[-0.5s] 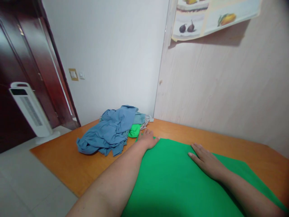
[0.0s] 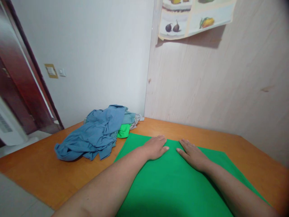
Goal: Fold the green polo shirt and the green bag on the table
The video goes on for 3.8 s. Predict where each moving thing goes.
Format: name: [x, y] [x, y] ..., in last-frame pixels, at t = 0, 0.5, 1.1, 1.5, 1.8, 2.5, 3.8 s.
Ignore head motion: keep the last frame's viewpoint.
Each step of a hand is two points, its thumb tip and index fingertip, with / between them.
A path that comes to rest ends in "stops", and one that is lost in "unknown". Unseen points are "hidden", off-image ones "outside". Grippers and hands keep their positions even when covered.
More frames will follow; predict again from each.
right hand: [177, 150]/[179, 142] [177, 150]/[179, 140] [180, 149]/[181, 140] [197, 145]/[201, 141] [192, 144]/[196, 140] [202, 144]/[206, 145] [213, 166]/[221, 158]

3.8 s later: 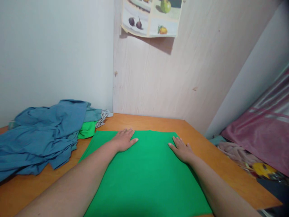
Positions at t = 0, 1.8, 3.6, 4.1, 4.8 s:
left hand: [138, 140]/[134, 131] [115, 153]/[109, 140] [121, 160]/[116, 145] [123, 157]/[117, 146] [137, 158]/[133, 149]

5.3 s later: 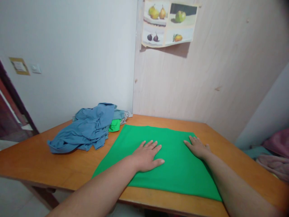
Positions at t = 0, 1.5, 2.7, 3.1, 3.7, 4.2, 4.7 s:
right hand: [184, 141]/[190, 137] [189, 156]/[193, 148] [218, 170]/[218, 162] [248, 184]/[238, 174] [237, 178]/[236, 179] [244, 173]/[236, 180] [236, 176]/[241, 190]

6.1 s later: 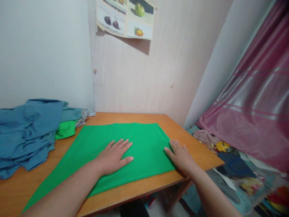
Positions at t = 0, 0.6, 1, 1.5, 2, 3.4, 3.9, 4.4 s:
right hand: [164, 149]/[169, 141] [166, 149]/[170, 142] [142, 142]/[147, 134] [124, 134]/[129, 129] [124, 137]/[128, 131] stops

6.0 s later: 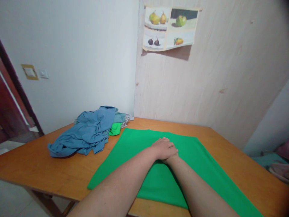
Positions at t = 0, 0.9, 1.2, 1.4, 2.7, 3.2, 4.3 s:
left hand: [177, 151]/[176, 150] [163, 138]/[158, 134] [161, 137]/[157, 133] [157, 141]/[155, 137] [149, 145]/[141, 137] [140, 142]/[133, 136] [141, 143]/[134, 136]
right hand: [153, 146]/[155, 143] [156, 145]/[161, 139] stops

